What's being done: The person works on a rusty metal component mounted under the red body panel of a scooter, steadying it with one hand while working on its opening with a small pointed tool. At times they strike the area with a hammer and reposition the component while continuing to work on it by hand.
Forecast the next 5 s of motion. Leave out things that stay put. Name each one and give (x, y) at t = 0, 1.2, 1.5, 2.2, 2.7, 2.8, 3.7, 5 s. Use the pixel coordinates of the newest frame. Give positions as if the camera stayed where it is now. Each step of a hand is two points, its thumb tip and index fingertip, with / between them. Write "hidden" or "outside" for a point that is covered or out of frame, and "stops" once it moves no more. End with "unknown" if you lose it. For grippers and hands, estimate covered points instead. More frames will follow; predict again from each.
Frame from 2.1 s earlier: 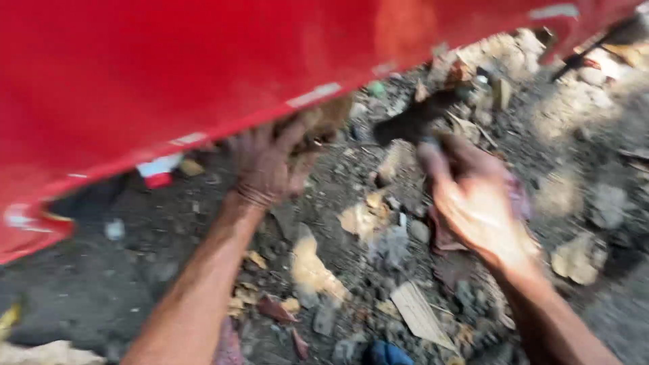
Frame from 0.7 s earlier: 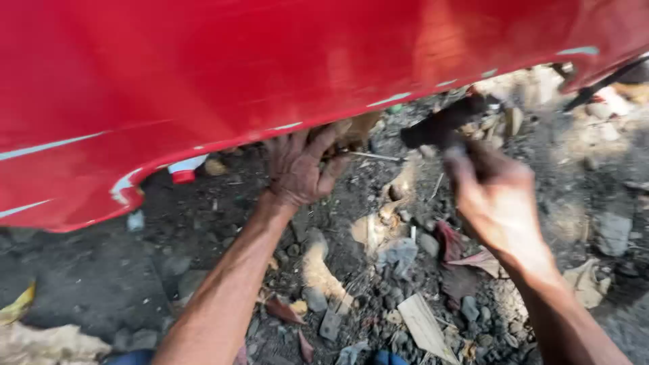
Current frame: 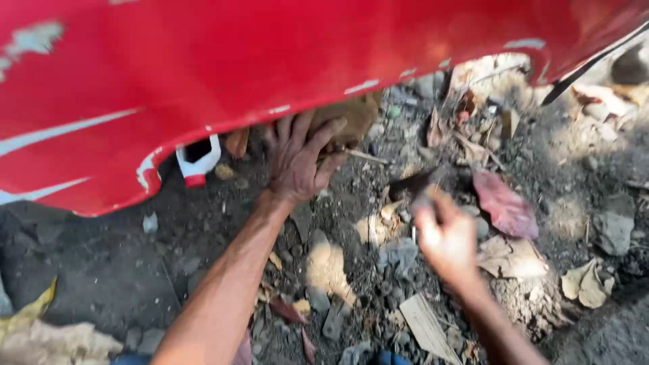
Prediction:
short metal hammer: (419, 189) (335, 252) stops
small thin metal wrench: (367, 156) (319, 276) (299, 296) (317, 288) (360, 169) (349, 161) (339, 146) (337, 158)
rusty round brake drum: (343, 120) (323, 129) (323, 129) (323, 129) (334, 105) (332, 102) (325, 109) (334, 110)
left hand: (342, 143)/(342, 113) (296, 123)/(286, 134) (315, 154)/(316, 151) (313, 143)/(315, 147) (342, 163)/(300, 93) (342, 168)/(304, 82) (350, 149)/(298, 93) (336, 161)/(317, 108)
right hand: (413, 199)/(414, 187) (330, 284)/(327, 283) (310, 294)/(310, 288) (317, 290)/(323, 297) (371, 173)/(376, 170) (358, 163)/(365, 160) (342, 143)/(362, 130) (336, 164)/(330, 163)

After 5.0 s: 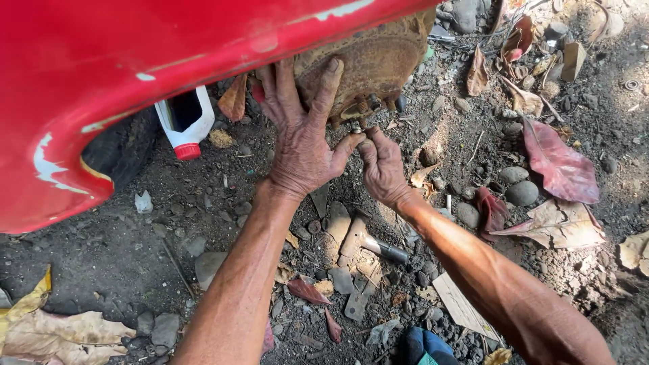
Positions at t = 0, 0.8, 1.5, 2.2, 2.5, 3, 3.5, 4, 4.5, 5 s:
rusty round brake drum: (360, 69) (364, 79) (362, 57) (349, 52) (351, 57) (359, 75) (365, 86) (361, 86) (355, 58) (354, 59)
left hand: (362, 135)/(339, 67) (363, 141)/(344, 73) (362, 135)/(349, 60) (355, 137)/(333, 60) (362, 133)/(333, 66) (347, 141)/(338, 69) (351, 143)/(341, 73) (355, 142)/(341, 71) (353, 141)/(337, 67) (353, 132)/(335, 63)
right hand: (362, 140)/(354, 138) (335, 152)/(318, 174) (332, 152)/(314, 149) (373, 132)/(380, 124) (364, 131)/(374, 123) (360, 137)/(359, 138) (353, 145)/(335, 158) (338, 155)/(313, 170) (357, 144)/(374, 153) (356, 137)/(392, 142)

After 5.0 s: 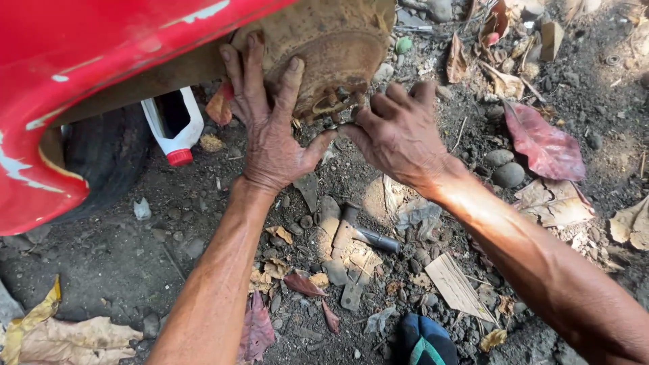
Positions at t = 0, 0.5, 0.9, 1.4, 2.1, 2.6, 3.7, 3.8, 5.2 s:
short metal hammer: (355, 233) (355, 233) (355, 233) (355, 233) (355, 233) (362, 243) (540, 128) (438, 93) (379, 99)
small thin metal wrench: (343, 126) (338, 132) (339, 136) (351, 178) (363, 224) (358, 230) hidden hidden hidden
rusty round brake drum: (324, 56) (327, 67) (341, 81) (343, 94) (332, 67) (330, 70) (325, 61) (326, 58) (325, 75)
left hand: (336, 126)/(301, 63) (336, 130)/(302, 75) (341, 140)/(312, 81) (347, 136)/(313, 81) (342, 142)/(308, 74) (303, 102)/(252, 84) (268, 29)/(251, 64) (270, 34)/(260, 65) (269, 67)/(293, 85)
right hand: (333, 130)/(370, 130) (335, 135)/(342, 133) (338, 139)/(326, 150) (334, 138)/(309, 147) (352, 242)/(374, 229) (357, 255)/(367, 238) (448, 104)/(446, 123) (370, 122)/(378, 130) (380, 144)/(384, 157)

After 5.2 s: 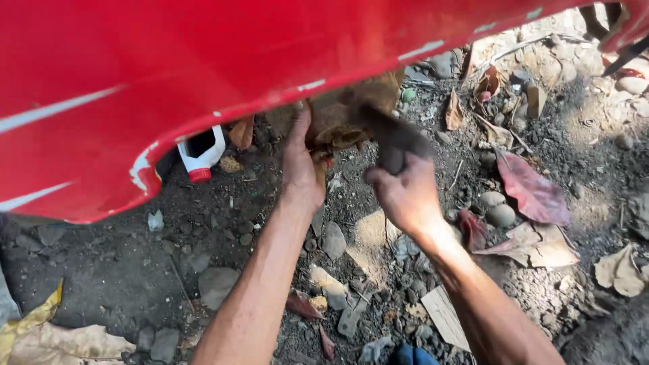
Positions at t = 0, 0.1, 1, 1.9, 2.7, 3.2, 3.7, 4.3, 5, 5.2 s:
short metal hammer: (393, 136) (465, 149) (432, 214) (489, 158) (362, 229) (373, 241) stops
small thin metal wrench: hidden hidden hidden hidden (374, 219) (389, 213) (391, 210) (407, 185) (412, 170) (413, 166)
rusty round brake drum: (345, 114) (342, 120) (338, 120) (347, 109) (384, 97) (361, 97) (357, 105) (363, 99) (377, 108) (375, 103)
left hand: (302, 103)/(316, 119) (298, 99)/(312, 116) (284, 117)/(301, 112) (308, 116)/(314, 104) (372, 139)/(336, 86) (362, 164)/(344, 87) (350, 161)/(341, 89) (359, 171)/(362, 87) (363, 166)/(338, 90) (377, 162)/(334, 93)
right hand: (387, 175)/(390, 187) (407, 168)/(418, 164) (400, 245)/(409, 240) (439, 178)/(449, 172) (363, 236)/(383, 232) (398, 222)/(393, 225) (402, 214)/(407, 228) (418, 192)/(417, 190) (416, 166)/(418, 168) (417, 174)/(417, 169)

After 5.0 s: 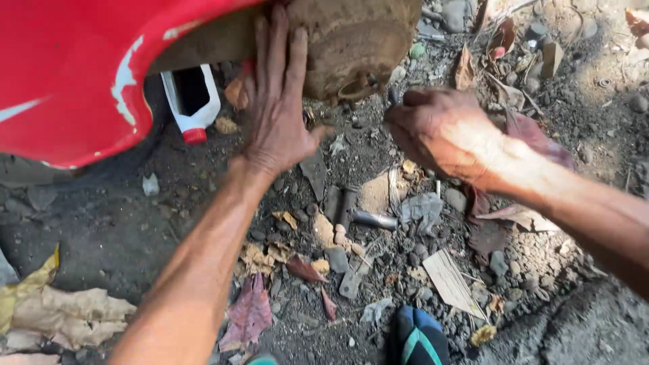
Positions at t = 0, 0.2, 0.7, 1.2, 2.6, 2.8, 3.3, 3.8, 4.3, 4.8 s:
small thin metal wrench: (389, 120) (390, 115) (376, 106) (365, 95) (325, 54) (313, 57) (317, 63) (321, 69) (321, 70) hidden
rusty round brake drum: (350, 46) (349, 41) (355, 46) (359, 43) (289, 13) (287, 15) (273, 38) stops
left hand: (338, 120)/(302, 22) (353, 117)/(298, 25) (333, 105)/outside (352, 112)/(346, 18) (326, 88)/(320, 71) (320, 102)/(312, 69) (324, 83)/(316, 80) (324, 85)/(317, 79) (325, 88)/(315, 82) (330, 89)/(322, 80)
right hand: (393, 115)/(395, 118) (395, 123)/(395, 118) (393, 110)/(396, 108) (385, 100)/(380, 89) (378, 10)/(374, 11) (348, 23)/(376, 46) outside/(324, 10) (341, 8)/(355, 10) (334, 58)/(346, 39) (335, 25)/(312, 44)

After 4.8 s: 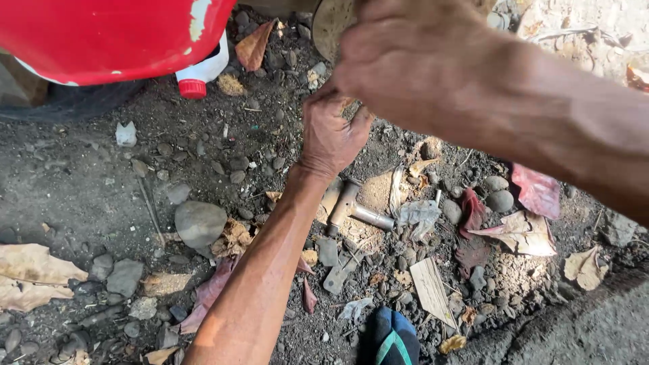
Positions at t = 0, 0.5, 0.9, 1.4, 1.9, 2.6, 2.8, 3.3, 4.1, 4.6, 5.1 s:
small thin metal wrench: hidden hidden hidden hidden (375, 71) (400, 76) (399, 76) hidden hidden hidden (389, 77)
left hand: (379, 103)/(375, 91) (378, 106)/(375, 102) (378, 99)/(371, 93) (375, 99)/(364, 103) (376, 101)/(368, 93) (378, 103)/(370, 96) (382, 104)/(374, 101) (380, 101)/(373, 97) (368, 102)/(360, 122) (370, 104)/(360, 112) (370, 106)/(363, 95)
right hand: (426, 40)/(388, 51) (344, 75)/(324, 61) (323, 62)/(335, 59) (322, 55)/(300, 55) (365, 46)/(370, 37) (406, 47)/(410, 56) (409, 29)/(406, 37) (318, 69)/(322, 57) (272, 81)/(296, 81) (304, 58)/(306, 61) (399, 28)/(421, 58)

